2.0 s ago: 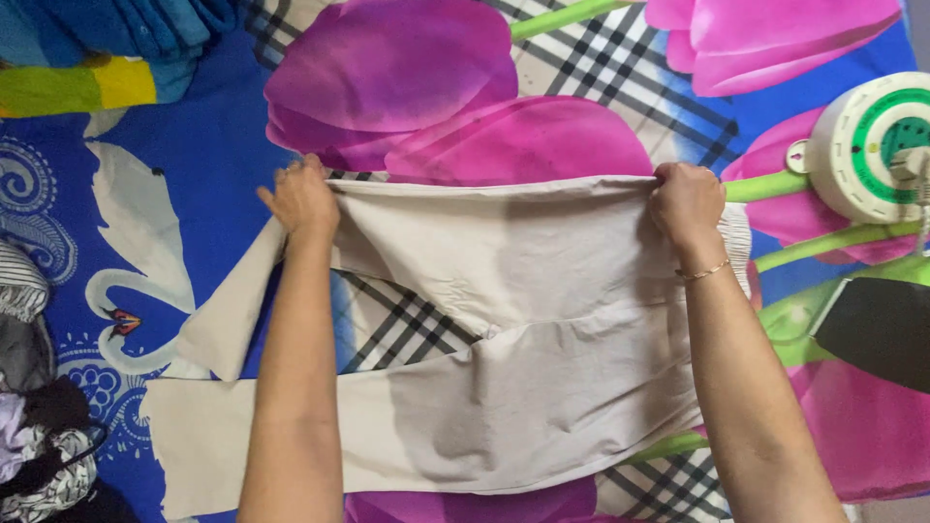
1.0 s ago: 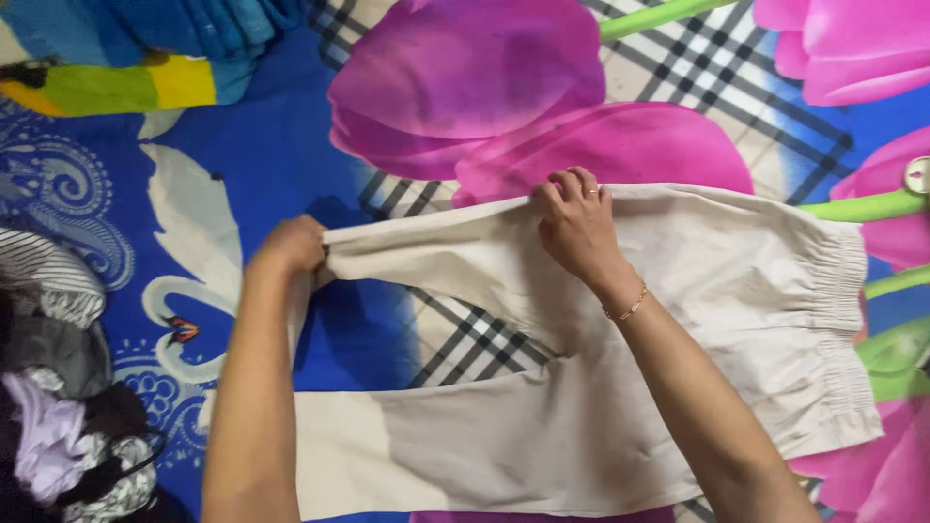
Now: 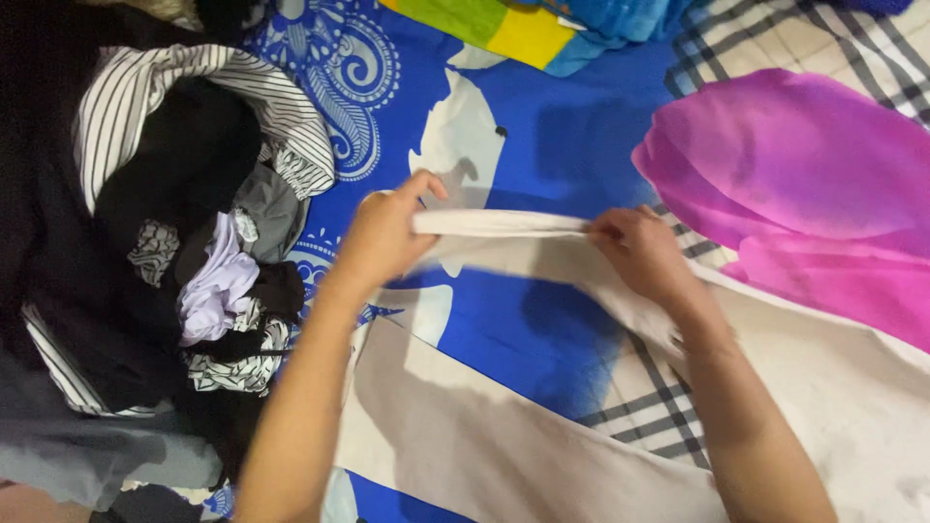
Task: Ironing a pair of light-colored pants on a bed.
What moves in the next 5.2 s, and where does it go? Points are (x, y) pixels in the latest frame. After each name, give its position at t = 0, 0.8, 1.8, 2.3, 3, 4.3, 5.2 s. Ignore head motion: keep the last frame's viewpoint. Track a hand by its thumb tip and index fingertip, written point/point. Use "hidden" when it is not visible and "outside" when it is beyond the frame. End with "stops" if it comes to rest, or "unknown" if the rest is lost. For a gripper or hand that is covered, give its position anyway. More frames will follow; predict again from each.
beige pants: (785, 407) (772, 400) (732, 390) (717, 399) (695, 404) (796, 502) (714, 440)
left hand: (436, 230)/(441, 199) (412, 177)/(392, 183) (517, 295)/(516, 267) (730, 453)/(705, 424) outside outside outside/(912, 513)
right hand: (597, 233)/(597, 228) (579, 183)/(593, 174) (712, 417)/(719, 402) outside outside outside outside

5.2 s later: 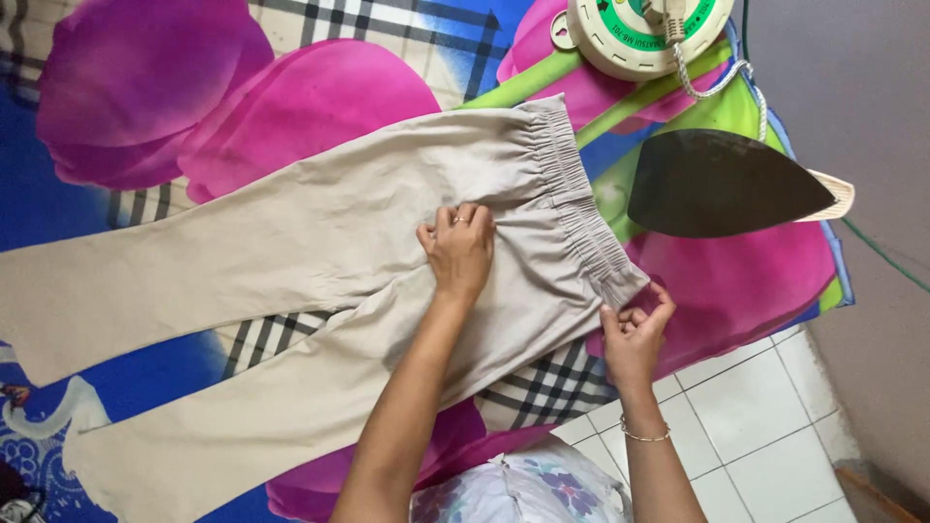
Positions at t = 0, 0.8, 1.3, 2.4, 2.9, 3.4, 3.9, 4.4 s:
beige pants: (363, 291) (359, 285) (359, 290) (379, 264) (387, 264) (377, 270) (402, 253) (377, 259)
white corded clothes iron: (734, 185) (748, 147) (776, 173) (523, 271) (467, 274) (462, 304) (465, 278) (432, 305)
left hand: (491, 229)/(484, 218) (606, 329)/(604, 300) (631, 295)/(618, 285) (375, 285)/(362, 281) (373, 289)/(360, 288) (396, 332)/(359, 319) (427, 383)/(429, 375) (350, 330)/(326, 313)
right hand: (605, 309)/(650, 286) (819, 126)/(821, 107) (823, 131)/(846, 117) (539, 279)/(552, 242) (481, 267)/(518, 245) (487, 332)/(502, 291) (475, 279)/(511, 263) (440, 308)/(477, 277)

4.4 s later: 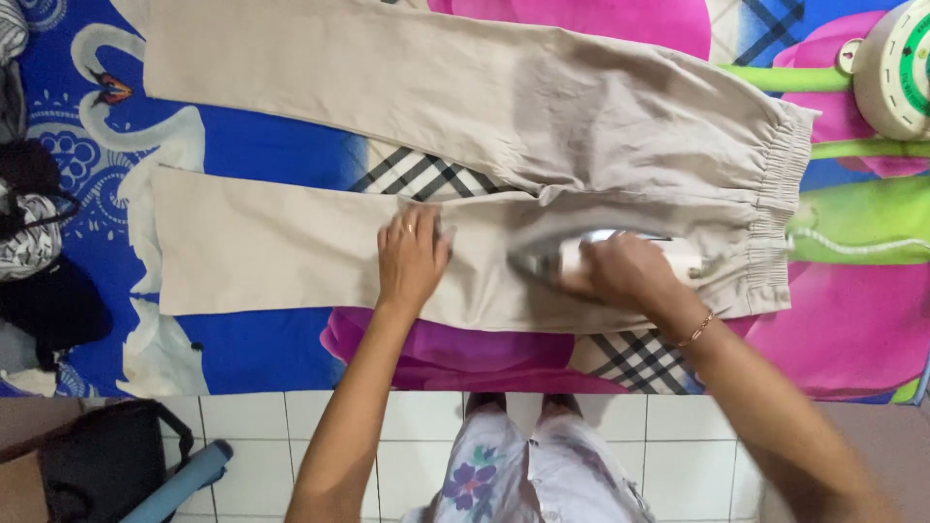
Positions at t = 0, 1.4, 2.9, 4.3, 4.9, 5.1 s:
beige pants: (516, 189) (507, 182) (519, 189) (513, 188) (500, 185) (492, 181)
white corded clothes iron: (603, 261) (606, 237) (656, 255) (606, 244) (582, 241) (564, 238)
left hand: (450, 239)/(435, 210) (449, 199)/(438, 206) (468, 339)/(471, 335) (453, 224)/(444, 228) (424, 236)/(420, 233) (423, 232)/(418, 231)
right hand: (555, 266)/(593, 258) (549, 239)/(587, 240) (614, 251)/(657, 251) (559, 237)/(605, 240) (526, 237)/(573, 240) (506, 238)/(548, 243)

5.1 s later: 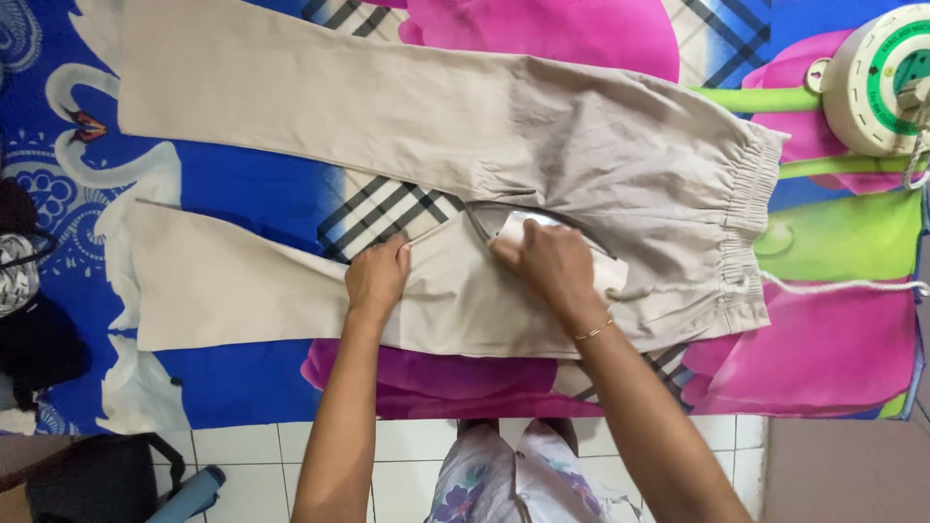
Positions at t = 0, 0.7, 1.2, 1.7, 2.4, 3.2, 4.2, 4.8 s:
beige pants: (472, 193) (479, 199) (490, 192) (489, 191) (479, 190) (479, 192) (495, 190) (486, 202)
white corded clothes iron: (545, 247) (524, 250) (588, 248) (621, 285) (623, 297) (544, 253) (788, 302) (734, 297)
left hand: (406, 246)/(401, 245) (405, 246)/(404, 243) (408, 228)/(397, 229) (409, 235)/(405, 221) (462, 339)/(491, 313) (421, 341)/(421, 341) (556, 321)/(544, 283) (573, 292)/(574, 253)
right hand: (488, 250)/(530, 253) (471, 253)/(512, 243) (541, 257)/(580, 251) (588, 301)/(610, 283) (588, 326)/(610, 297) (475, 257)/(524, 255) (741, 340)/(775, 310) (691, 336)/(712, 308)

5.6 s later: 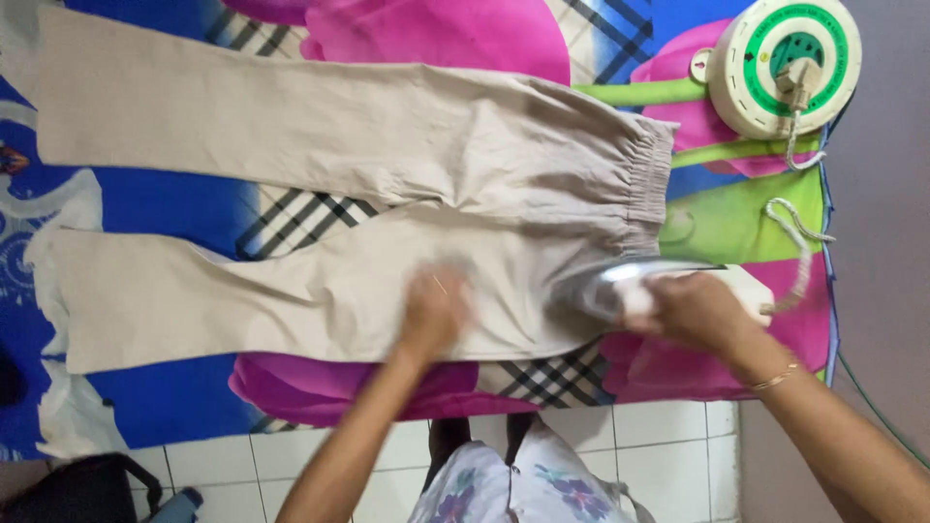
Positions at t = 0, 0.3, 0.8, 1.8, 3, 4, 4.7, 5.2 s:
beige pants: (407, 200) (398, 211) (397, 212) (408, 211) (419, 207) (451, 256) (451, 256) (436, 256)
white corded clothes iron: (668, 295) (603, 249) (594, 238) (535, 228) (752, 268) (564, 225) (528, 215) (516, 235)
left hand: (463, 297)/(464, 272) (491, 366)/(493, 362) (432, 316)/(426, 298) (350, 259)/(350, 254) (564, 352)/(577, 291) (435, 273)/(433, 278) (354, 232)/(349, 230) (401, 133)/(402, 110)
right hand: (622, 330)/(651, 302) (560, 282)/(582, 253) (547, 273)/(578, 250) (490, 265)/(524, 240) (704, 291)/(741, 271) (522, 226)/(559, 214) (489, 217)/(532, 213) (479, 255)/(511, 239)

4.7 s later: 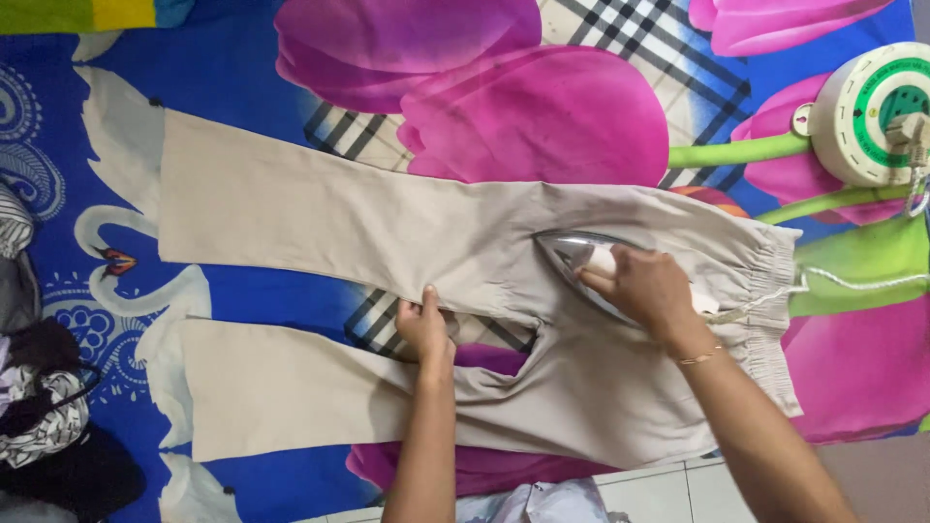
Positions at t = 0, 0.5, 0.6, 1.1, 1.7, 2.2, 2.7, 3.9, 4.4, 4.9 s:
beige pants: (523, 308) (512, 311) (517, 308) (528, 318) (505, 306) (509, 298) (516, 315) (495, 290) (496, 285) (493, 280)
white corded clothes iron: (618, 276) (606, 296) (600, 285) (591, 274) (593, 280) (602, 274) (622, 297) (579, 306) (567, 320) (549, 320)
left hand: (426, 288)/(418, 285) (473, 191)/(473, 168) (464, 184)/(460, 180) (468, 206)/(456, 183) (439, 302)/(437, 301) (433, 271)/(432, 269) (519, 396)/(507, 389) (431, 285)/(437, 300) (412, 277)/(415, 288) (415, 277)/(418, 289)
right hand: (579, 279)/(619, 272) (571, 318)/(599, 299) (556, 302)/(588, 286) (539, 292)/(578, 281) (553, 317)/(580, 293) (572, 317)/(587, 285) (602, 343)/(601, 305) (533, 333)/(573, 320) (519, 336)/(557, 323) (501, 339)/(541, 330)

